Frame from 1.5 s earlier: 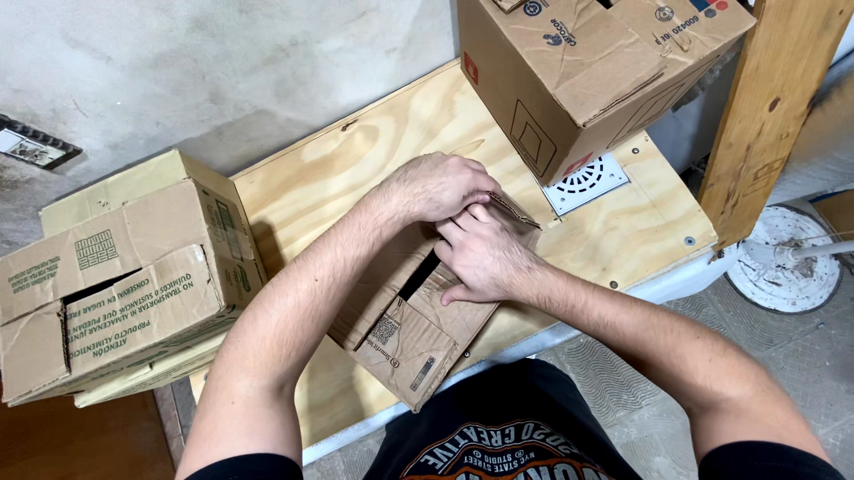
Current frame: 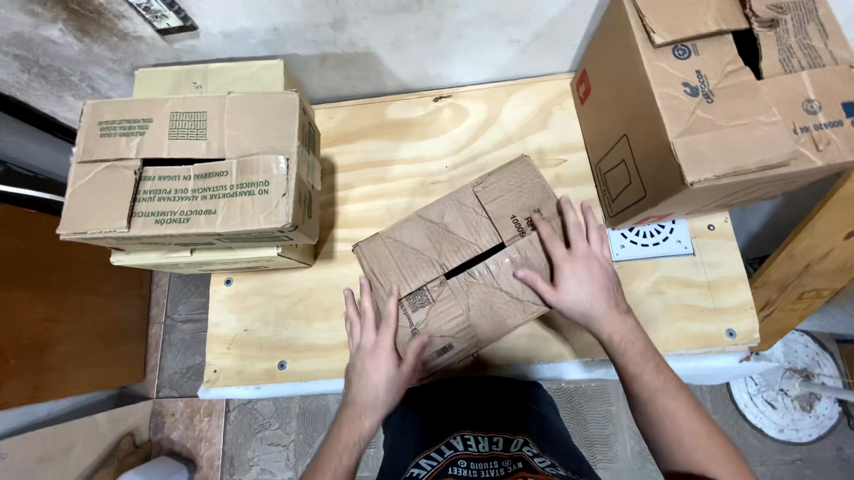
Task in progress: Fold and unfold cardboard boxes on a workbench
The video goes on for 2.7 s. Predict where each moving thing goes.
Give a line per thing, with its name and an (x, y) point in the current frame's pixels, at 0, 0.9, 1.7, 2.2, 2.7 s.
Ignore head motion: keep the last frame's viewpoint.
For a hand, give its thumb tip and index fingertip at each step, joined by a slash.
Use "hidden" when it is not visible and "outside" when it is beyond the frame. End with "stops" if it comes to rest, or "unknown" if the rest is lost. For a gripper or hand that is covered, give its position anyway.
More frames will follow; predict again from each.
small brown cardboard box: (460, 264) (465, 162) (465, 108) stops
left hand: (426, 332)/(398, 284) (446, 249)/(454, 215) (453, 214)/(449, 164) (450, 320)/(420, 283) (447, 320)/(421, 283)
right hand: (512, 268)/(533, 213) (478, 245)/(465, 202) (472, 201)/(470, 149) (475, 313)/(490, 269) (475, 314)/(491, 270)

